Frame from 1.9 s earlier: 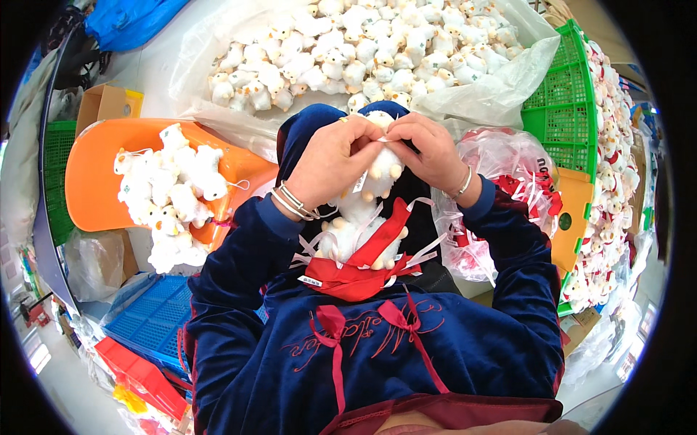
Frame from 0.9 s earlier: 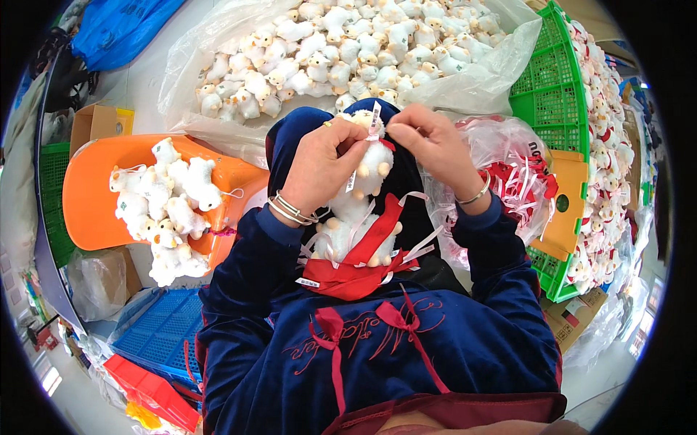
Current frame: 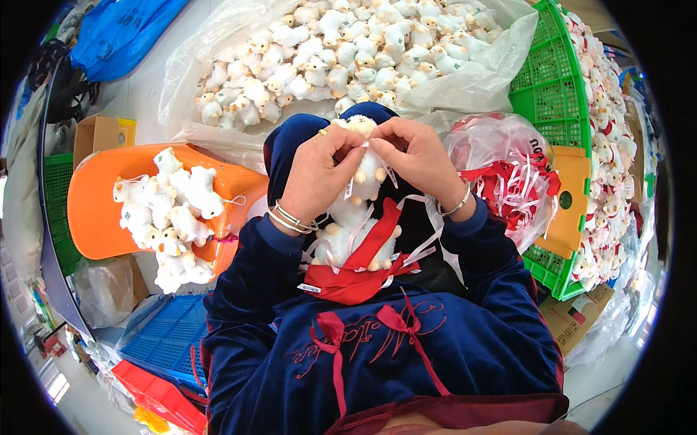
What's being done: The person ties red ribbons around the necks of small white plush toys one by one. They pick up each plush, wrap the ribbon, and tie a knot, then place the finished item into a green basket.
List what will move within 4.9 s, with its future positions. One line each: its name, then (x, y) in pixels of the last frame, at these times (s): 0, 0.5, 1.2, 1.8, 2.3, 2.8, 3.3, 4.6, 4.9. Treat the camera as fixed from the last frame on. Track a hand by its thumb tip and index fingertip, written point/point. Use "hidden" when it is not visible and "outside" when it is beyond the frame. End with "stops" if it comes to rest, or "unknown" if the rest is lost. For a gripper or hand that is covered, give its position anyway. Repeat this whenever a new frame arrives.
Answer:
small white plush toy: (363, 160) (366, 163) (366, 158) (352, 143) (346, 150) stops
red ribbon with pink ties: (366, 145) (369, 145) (363, 154) (349, 138) (343, 132) (342, 131) (343, 133) (351, 136) (344, 131)
left hand: (360, 151)/(357, 145) (360, 149)/(359, 146) (362, 168)/(345, 154) (352, 151)/(335, 144) (337, 143)/(330, 149) (332, 133)/(327, 141) (333, 135)/(329, 140) (342, 135)/(331, 147) (333, 123)/(328, 140)
right hand: (374, 143)/(374, 145) (375, 144)/(377, 144) (386, 150)/(380, 145) (374, 137)/(371, 127) (356, 139)/(353, 129) (351, 123)/(353, 124) (351, 118)/(355, 122) (361, 140)/(368, 149) (346, 113)/(357, 119)

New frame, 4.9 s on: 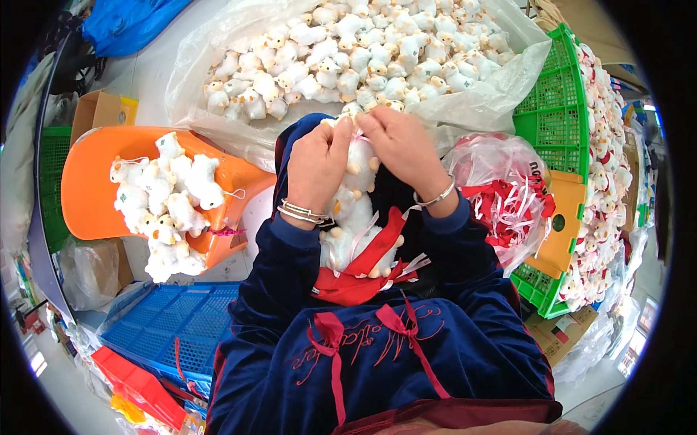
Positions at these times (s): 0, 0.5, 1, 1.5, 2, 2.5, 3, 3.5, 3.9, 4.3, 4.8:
small white plush toy: (358, 153) (354, 150) (354, 147) (385, 141) (428, 156) hidden hidden hidden hidden hidden hidden
red ribbon with pink ties: (357, 136) (353, 136) (356, 140) (387, 153) (431, 149) hidden hidden hidden hidden hidden hidden
red ribbon with pink ties: (378, 243) (378, 243) (378, 243) (378, 243) (378, 243) (378, 243) (349, 241) (395, 228) (389, 213) (383, 214) (400, 177)
left hand: (347, 126)/(339, 142) (345, 136)/(337, 147) (356, 165)/(333, 141) (384, 183)/(372, 160) (364, 157)/(368, 154) (343, 150)/(345, 158) (318, 153)/(322, 164) (316, 171)/(317, 168) (342, 198)/(343, 165) (336, 184)/(344, 146) (370, 207)/(373, 203)
right hand: (362, 118)/(371, 126) (365, 125)/(370, 135) (390, 125)/(374, 130) (382, 159)/(379, 126) (435, 152)/(422, 132) (407, 195)/(405, 177) (343, 213)/(351, 187) (394, 198)/(393, 196) (411, 178)/(401, 172) (397, 225)/(392, 214) (400, 164)/(390, 158)

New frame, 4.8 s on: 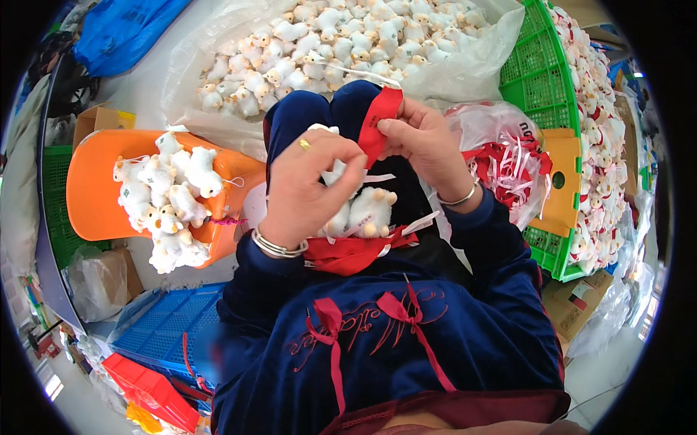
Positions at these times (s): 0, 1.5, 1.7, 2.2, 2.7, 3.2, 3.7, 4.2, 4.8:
small white plush toy: (332, 158) (343, 143) (352, 133) (354, 137) (325, 133) (319, 138) (326, 145) stops
red ribbon with pink ties: (378, 123) (330, 112) (342, 109) (352, 109) (338, 102) (348, 111) (352, 130) (352, 138) (352, 141)
left hand: (355, 159)/(356, 152) (326, 128)/(323, 128) (347, 135)/(342, 130) (345, 137)/(341, 127) (335, 145)/(331, 126) (323, 140)/(325, 127) (329, 159)/(311, 169) (303, 150)/(300, 151) (312, 160)/(307, 162)
right hand: (380, 119)/(371, 118) (354, 108)/(358, 113) (359, 103)/(369, 110) (359, 113)/(375, 117) (406, 78)/(400, 105) (345, 114)/(343, 117) (346, 134)/(344, 127) (336, 160)/(352, 141) (338, 163)/(350, 138)

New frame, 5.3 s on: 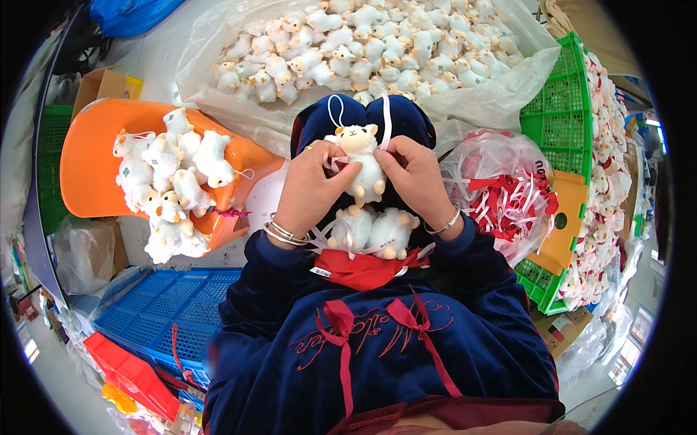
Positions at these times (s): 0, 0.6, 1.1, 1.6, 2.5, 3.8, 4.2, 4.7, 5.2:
small white plush toy: (362, 161) (372, 161) stops
red ribbon with pink ties: (383, 152) (376, 153) (382, 153) (379, 158) (397, 152) (389, 152) (388, 153) (383, 146) (385, 143)
left hand: (354, 166)/(340, 162) (368, 163)/(358, 161) (379, 164)/(384, 153) (387, 162)/(386, 155) (378, 161)/(380, 150) (380, 156)/(377, 151) (378, 161)/(375, 156) (377, 150)/(371, 143) (377, 148)/(375, 141)
right hand: (376, 156)/(382, 157) (379, 159)/(384, 155) (389, 169)/(388, 164) (400, 155)/(392, 141) (498, 101)/(483, 87) (408, 142)/(410, 131) (401, 133)/(399, 133) (406, 162)/(402, 158) (395, 161)/(392, 160)

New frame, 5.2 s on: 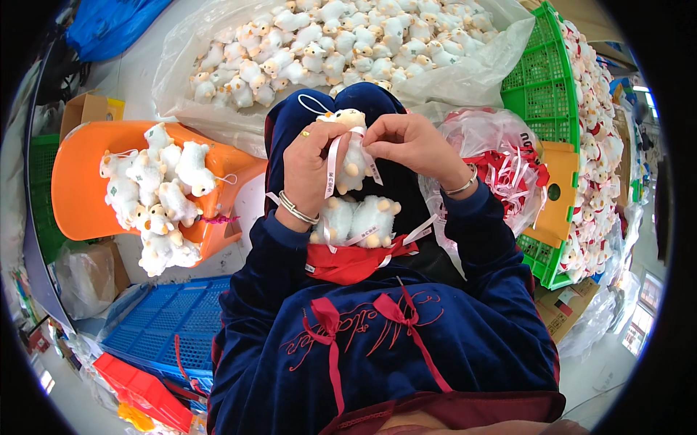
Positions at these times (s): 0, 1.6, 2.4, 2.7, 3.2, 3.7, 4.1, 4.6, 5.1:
red ribbon with pink ties: (356, 132) (331, 143) (342, 139) (347, 142) (348, 142) (342, 144) (335, 141) (341, 144) (341, 143)
left hand: (349, 137)/(345, 131) (321, 146)/(313, 147) (341, 149)/(340, 148) (341, 149)/(340, 145) (342, 154)/(345, 146) (338, 162)/(337, 166) (316, 141)/(334, 147) (316, 144)/(330, 163) (339, 158)/(329, 153)
right hand: (369, 148)/(366, 147) (345, 143)/(356, 132) (346, 142)/(345, 133) (366, 134)/(361, 125) (348, 154)/(349, 142) (356, 150)/(355, 138) (353, 145)/(349, 137) (354, 153)/(356, 138) (357, 147)/(363, 137)

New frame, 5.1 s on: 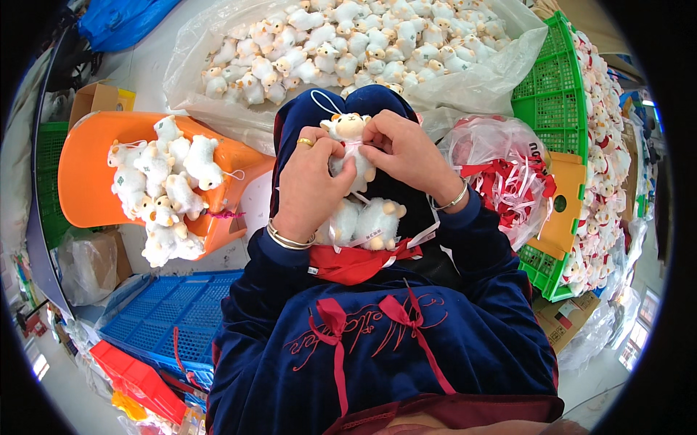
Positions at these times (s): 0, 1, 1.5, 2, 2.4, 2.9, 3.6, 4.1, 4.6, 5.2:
left hand: (347, 159)/(338, 154) (349, 151)/(339, 147) (346, 152)/(337, 152) (337, 157)/(343, 150) (336, 160)/(342, 157) (299, 140)/(316, 142) (340, 152)/(331, 160) (341, 158)/(330, 171) (345, 160)/(334, 167) (345, 149)/(354, 139)
right hand: (366, 149)/(372, 140) (372, 144)/(373, 140) (375, 149)/(375, 142) (370, 144)/(374, 136) (372, 133)/(372, 132) (366, 141)/(370, 136) (362, 140)/(374, 138) (358, 142)/(377, 141) (359, 136)/(372, 137) (362, 141)/(375, 142)

